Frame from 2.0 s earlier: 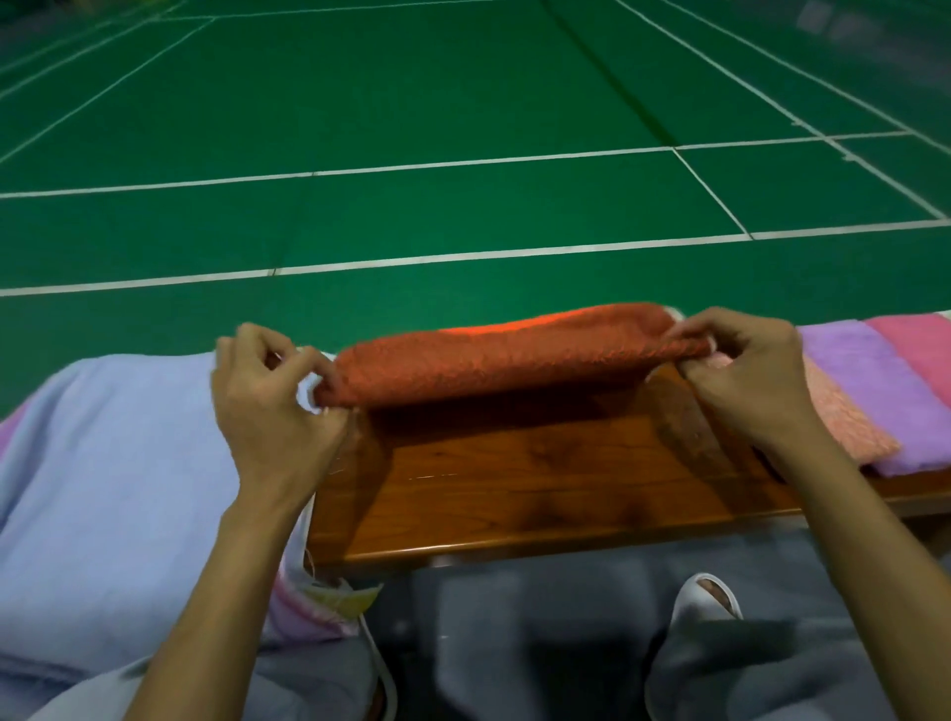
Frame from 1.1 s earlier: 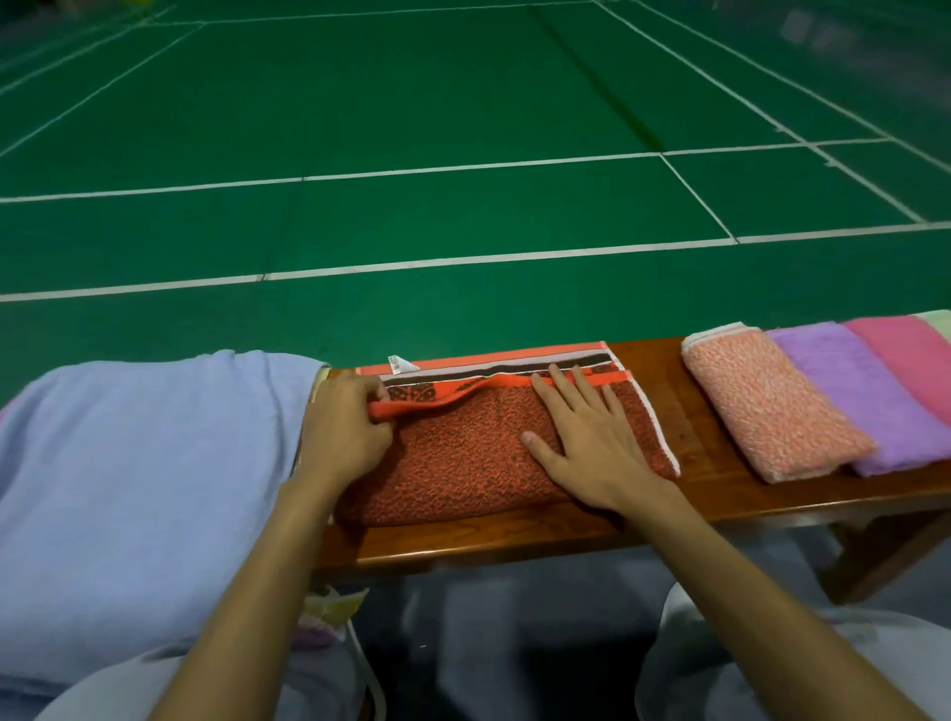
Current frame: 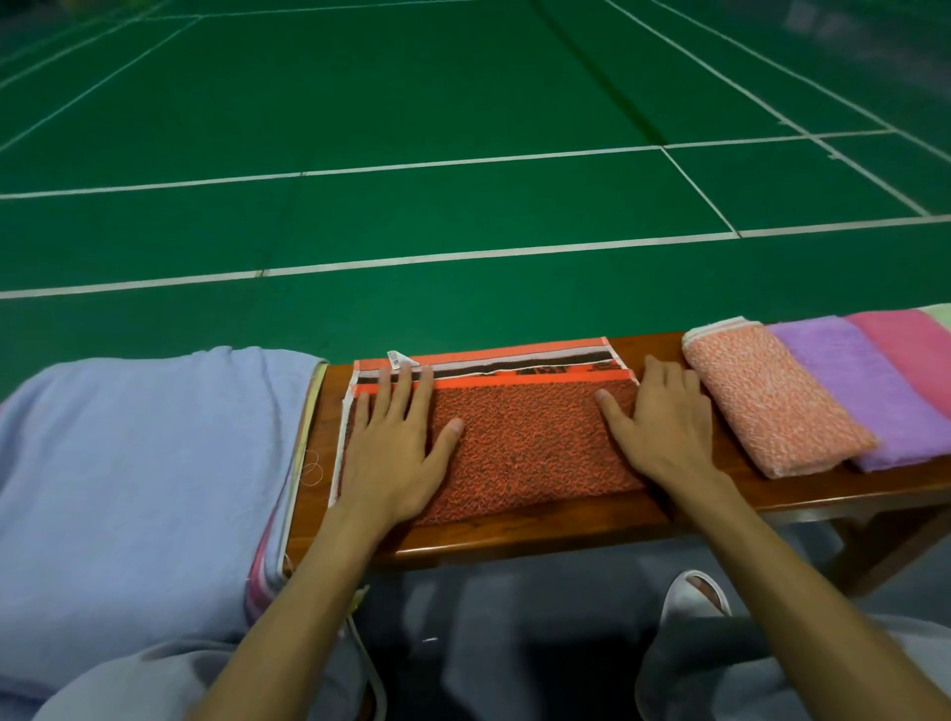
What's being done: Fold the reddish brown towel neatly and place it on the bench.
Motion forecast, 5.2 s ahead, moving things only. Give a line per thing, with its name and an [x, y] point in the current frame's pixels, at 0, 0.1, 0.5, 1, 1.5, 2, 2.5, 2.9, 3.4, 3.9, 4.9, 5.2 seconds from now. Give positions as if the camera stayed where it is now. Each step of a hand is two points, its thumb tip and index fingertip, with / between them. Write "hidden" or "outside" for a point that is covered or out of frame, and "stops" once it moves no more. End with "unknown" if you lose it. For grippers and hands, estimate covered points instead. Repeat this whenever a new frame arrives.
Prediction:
reddish brown towel with orange trim: [505, 434] [503, 437] [536, 438] [475, 447] [459, 449] [459, 448] [461, 462] [445, 459] [439, 462] [439, 462] [464, 420] [487, 414]
left hand: [457, 414]/[427, 359] [484, 419]/[462, 363] [540, 435]/[519, 380] [439, 356]/[480, 367] [400, 406]/[389, 379] [453, 450]/[392, 387] [422, 465]/[396, 479] [418, 493]/[388, 512] [429, 419]/[415, 391] [428, 461]/[415, 398] [409, 383]/[397, 426] [469, 400]/[460, 351]
right hand: [604, 391]/[649, 367] [601, 394]/[638, 399] [648, 391]/[656, 347] [468, 392]/[478, 293] [452, 455]/[461, 383] [461, 448]/[466, 382] [445, 399]/[453, 390] [432, 377]/[435, 378] [435, 428]/[432, 365] [488, 458]/[493, 383] [516, 377]/[542, 411] [520, 369]/[538, 388]

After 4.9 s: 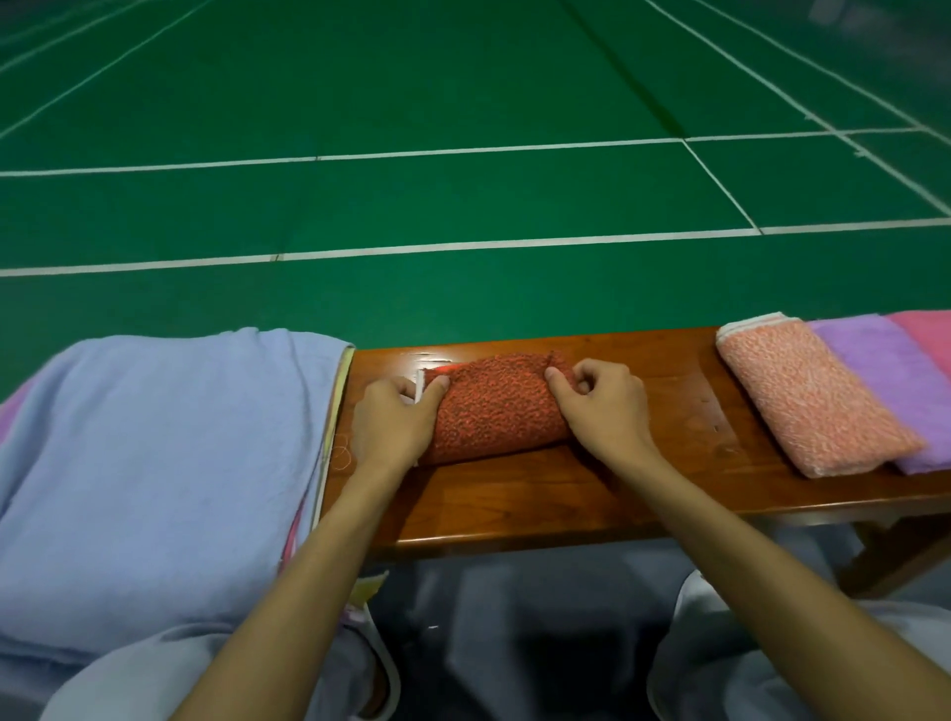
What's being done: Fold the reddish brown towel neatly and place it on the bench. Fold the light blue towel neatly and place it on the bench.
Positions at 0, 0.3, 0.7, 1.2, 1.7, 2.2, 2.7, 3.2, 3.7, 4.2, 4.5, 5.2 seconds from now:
reddish brown towel with orange trim: [498, 409] [520, 403] [498, 401] [496, 406] [498, 407] [575, 363] [793, 318] outside outside stops
left hand: [440, 369]/[427, 412] [507, 388]/[497, 338] [493, 408]/[475, 368] [432, 385]/[416, 380] [485, 387]/[446, 414] [531, 345]/[528, 332] [756, 284]/[722, 249] outside outside outside [918, 338]/[901, 285] [128, 433]/[134, 394]
right hand: [550, 366]/[576, 402] [554, 359]/[571, 378] [509, 415]/[513, 363] [549, 392]/[552, 346] [527, 375]/[563, 401] [625, 363]/[617, 339] [852, 316]/[876, 310] outside outside outside [941, 355]/[944, 316] [276, 442]/[303, 395]

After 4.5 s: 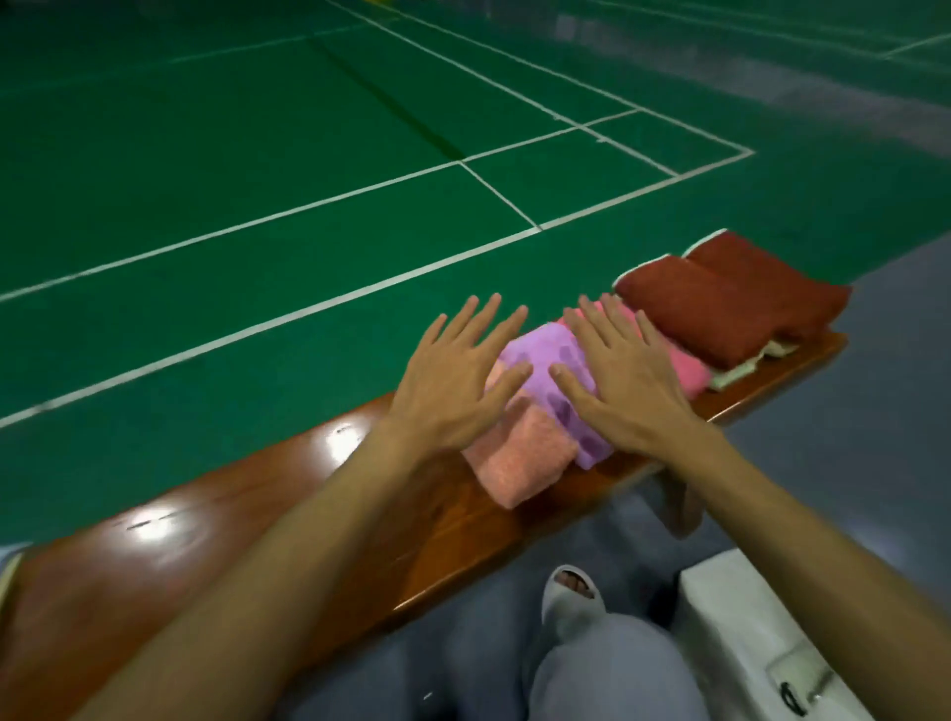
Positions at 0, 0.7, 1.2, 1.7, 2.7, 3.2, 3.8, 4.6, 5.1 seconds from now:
light blue towel: outside outside outside outside [222, 623] [222, 623] [240, 611] [184, 642] [182, 638]
left hand: [525, 363]/[519, 310] outside outside outside [136, 580]/[111, 532] [140, 612]/[102, 553] [90, 624]/[45, 620] outside/[0, 593] outside
right hand: [557, 366]/[572, 318] outside outside [100, 546]/[88, 570] [271, 514]/[292, 445] [275, 552]/[289, 472] [365, 472]/[389, 450] [343, 468]/[329, 434] [343, 452]/[332, 435]

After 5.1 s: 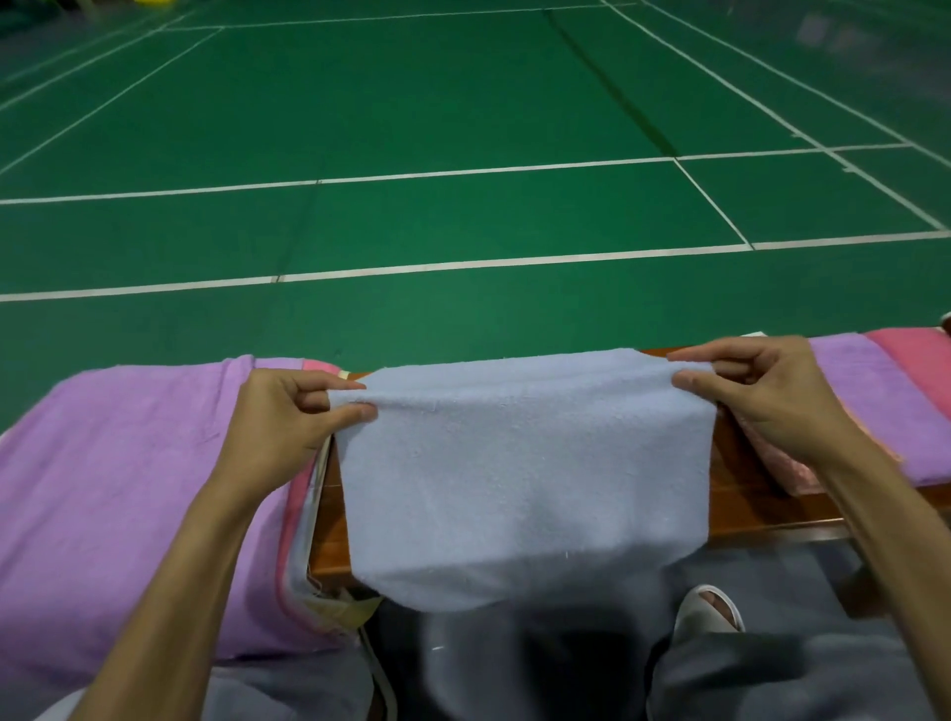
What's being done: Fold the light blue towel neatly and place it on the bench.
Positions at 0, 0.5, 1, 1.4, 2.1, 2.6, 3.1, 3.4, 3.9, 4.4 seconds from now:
light blue towel: [523, 473] [522, 477] [520, 439] [505, 307] [514, 469] [514, 469] [514, 469] [515, 468] [517, 470] [522, 473]
left hand: [375, 412]/[368, 390] [363, 403]/[364, 392] [355, 325]/[357, 333] [308, 358]/[318, 361] [419, 403]/[406, 421] [463, 443]/[437, 388] [403, 409]/[407, 400] [413, 428]/[375, 407] [409, 452]/[376, 449] [392, 418]/[374, 358]
right hand: [679, 377]/[673, 358] [679, 387]/[672, 360] [662, 302]/[666, 313] [715, 301]/[734, 308] [618, 444]/[638, 462] [558, 425]/[569, 373] [597, 406]/[605, 377] [619, 402]/[628, 394] [633, 436]/[643, 437] [646, 405]/[631, 371]

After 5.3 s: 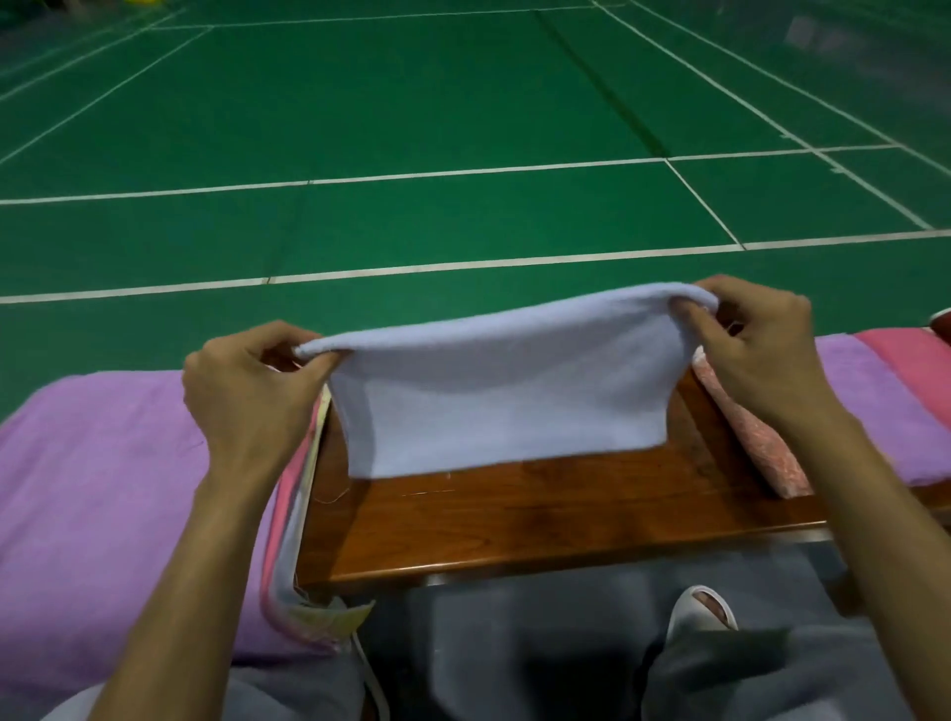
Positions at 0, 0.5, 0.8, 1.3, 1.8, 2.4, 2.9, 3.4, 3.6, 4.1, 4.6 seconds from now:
light blue towel: [508, 384] [516, 469] [518, 469] [522, 458] [512, 460] [511, 455] [511, 455] [518, 460] [532, 461] [538, 450] [454, 473]
left hand: [337, 338]/[321, 339] [382, 552]/[347, 536] [396, 453]/[344, 492] [381, 444]/[374, 408] [355, 447]/[373, 383] [492, 454]/[487, 404] [427, 429]/[390, 386] [411, 441]/[390, 438] [432, 444]/[417, 413] [402, 424]/[377, 393] [414, 393]/[436, 397]
right hand: [683, 300]/[676, 313] [699, 501]/[668, 456] [644, 420]/[686, 440] [627, 418]/[631, 381] [641, 392]/[634, 356] [511, 459]/[509, 401] [592, 418]/[598, 370] [621, 428]/[644, 441] [647, 429]/[621, 401] [665, 424]/[660, 348] [426, 461]/[407, 349]

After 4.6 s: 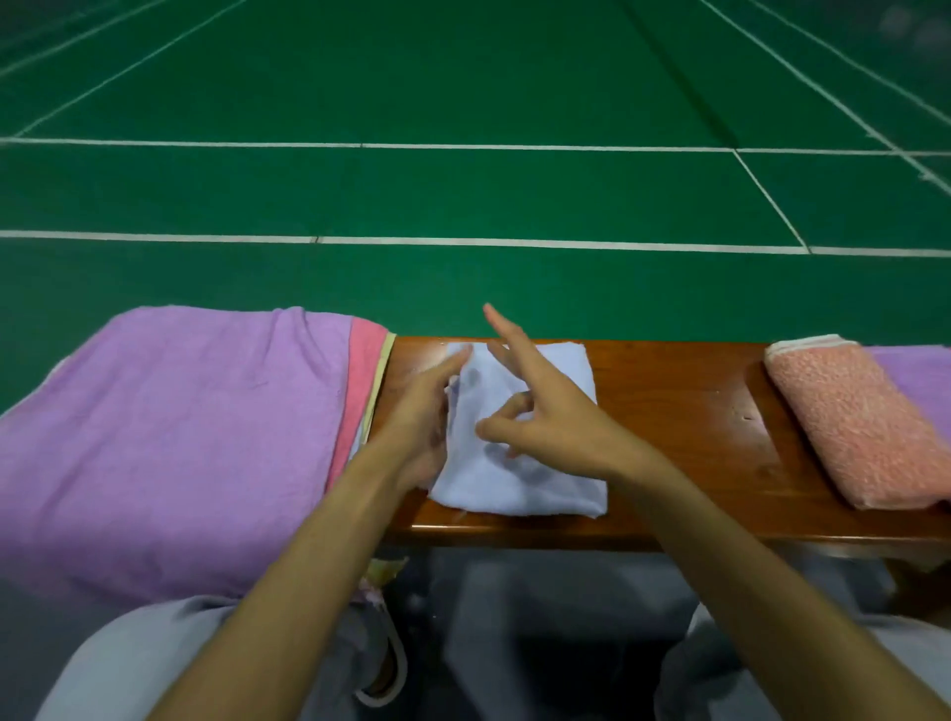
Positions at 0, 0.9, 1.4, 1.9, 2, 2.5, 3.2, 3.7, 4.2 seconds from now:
light blue towel: [520, 439] [533, 420] [533, 420] [554, 458] [560, 446] [549, 405] [544, 410] [544, 408] [563, 411]
left hand: [480, 356]/[500, 363] [512, 427]/[497, 370] [502, 419]/[477, 365] [478, 528]/[511, 499] [486, 490]/[497, 494] [496, 354]/[482, 372] [505, 402]/[498, 362] [501, 379]/[469, 380] [550, 392]/[504, 397]
right hand: [490, 424]/[484, 309] [532, 428]/[538, 370] [578, 429]/[575, 371] [615, 531]/[594, 490] [621, 503]/[601, 474] [602, 370]/[623, 402] [592, 400]/[581, 361] [595, 395]/[609, 347] [586, 388]/[617, 400]

